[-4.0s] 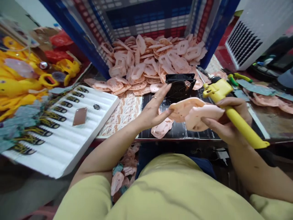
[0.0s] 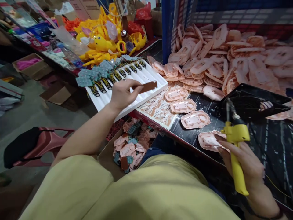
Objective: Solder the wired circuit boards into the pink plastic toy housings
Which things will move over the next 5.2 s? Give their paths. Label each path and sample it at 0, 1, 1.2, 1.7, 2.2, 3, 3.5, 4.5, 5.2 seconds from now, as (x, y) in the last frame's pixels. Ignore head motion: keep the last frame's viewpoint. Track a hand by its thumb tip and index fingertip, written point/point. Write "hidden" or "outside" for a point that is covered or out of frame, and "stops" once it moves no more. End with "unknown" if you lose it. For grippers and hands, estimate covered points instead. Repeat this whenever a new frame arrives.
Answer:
yellow soldering gun: (236, 144) (235, 149) (238, 149) (247, 151) (246, 157) (242, 151) (280, 154) hidden (263, 196)
brown-backed wired circuit board: (146, 87) (200, 141) (204, 144) (207, 140) (203, 146) (200, 136) (195, 131) hidden hidden
left hand: (142, 87)/(140, 88) (200, 137)/(201, 139) (211, 139)/(206, 145) (220, 134)/(213, 133) (201, 144)/(198, 144) (223, 142)/(218, 141) (236, 131)/(221, 132) (211, 136)/(207, 136) (215, 136)/(210, 136)
right hand: (217, 144)/(217, 141) (215, 156)/(209, 153) unknown

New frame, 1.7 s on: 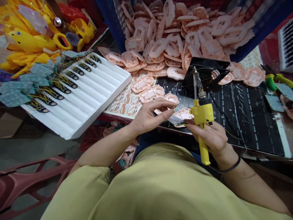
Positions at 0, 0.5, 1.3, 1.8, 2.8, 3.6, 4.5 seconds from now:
yellow soldering gun: (202, 119) (202, 124) (201, 120) (224, 113) hidden (221, 148) (234, 149)
brown-backed wired circuit board: (176, 120) (176, 127) (172, 119) (165, 116) hidden hidden hidden
left hand: (175, 112)/(174, 113) (170, 126)/(169, 127) (184, 118)/(182, 118) (184, 105)/(178, 110) (181, 115)/(179, 117) (184, 115)/(181, 116) (184, 114)/(182, 116)
right hand: (192, 129)/(186, 127) (192, 133)/(183, 132) (189, 130)/(186, 126) (196, 131)/(204, 121) unknown

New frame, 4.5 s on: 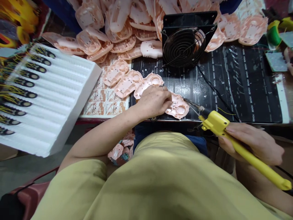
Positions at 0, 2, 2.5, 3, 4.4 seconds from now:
yellow soldering gun: (224, 131) (187, 101) (185, 88) (183, 71) (213, 98)
pink plastic toy housing: (177, 106) (167, 109) (165, 112) stops
brown-backed wired circuit board: hidden (153, 107) (146, 111) stops
left hand: (169, 101)/(168, 103) (152, 104)/(153, 98) (9, 67)/outside unknown
right hand: (215, 134)/(224, 126) (177, 120)/(179, 102) unknown

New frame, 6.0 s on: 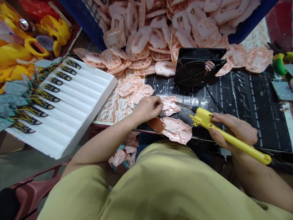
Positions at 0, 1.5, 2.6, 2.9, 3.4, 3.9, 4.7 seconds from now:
yellow soldering gun: (213, 125) (207, 108) (213, 112) (211, 122) (204, 125) (214, 125) (228, 122)
left hand: (160, 106)/(160, 107) (161, 105)/(161, 107) (162, 106)/(162, 107) (161, 107)/(161, 108) (160, 107)/(161, 108) (161, 107)/(161, 108) (160, 122)/(165, 110)
right hand: (207, 126)/(215, 115) (204, 112)/(205, 109) (210, 116)/(213, 109) (208, 125)/(213, 114) (199, 130)/(202, 130) (211, 130)/(216, 126) (219, 128)/(232, 119)

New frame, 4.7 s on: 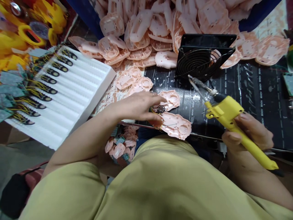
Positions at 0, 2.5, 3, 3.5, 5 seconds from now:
yellow soldering gun: (231, 119) hidden hidden (188, 107) (209, 109)
pink plastic toy housing: (140, 86) (169, 111) (177, 111) stops
pink plastic toy housing: (128, 78) (159, 92) (160, 90) stops
left hand: (159, 117)/(165, 105) (166, 114)/(170, 100) (133, 104)/(136, 96) (33, 75)/(23, 79) (163, 110)/(164, 111)

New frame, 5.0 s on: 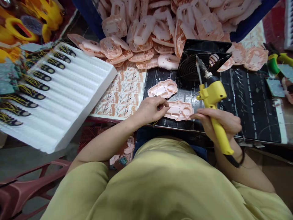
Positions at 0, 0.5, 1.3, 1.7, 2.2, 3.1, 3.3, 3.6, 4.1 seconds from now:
yellow soldering gun: (214, 104) (266, 114) (221, 133) (222, 133) (231, 130) (230, 132) (232, 129) (233, 127) (226, 128)
circuit board with yellow wires: (157, 120) (165, 125) stops
left hand: (166, 109)/(167, 109) (174, 111)/(172, 112) (174, 110)/(170, 111) (174, 111)/(171, 111) (174, 110)/(170, 112) (175, 111)/(170, 112) (175, 111)/(170, 112) (174, 108)/(174, 107) (173, 107)/(171, 109)
right hand: (194, 116)/(196, 112) (285, 119)/(269, 101) (215, 134)/(220, 137) (217, 134)/(222, 137) (223, 131)/(236, 123) (224, 134)/(240, 127) (228, 131)/(244, 117) (225, 131)/(240, 120) (218, 130)/(229, 125)

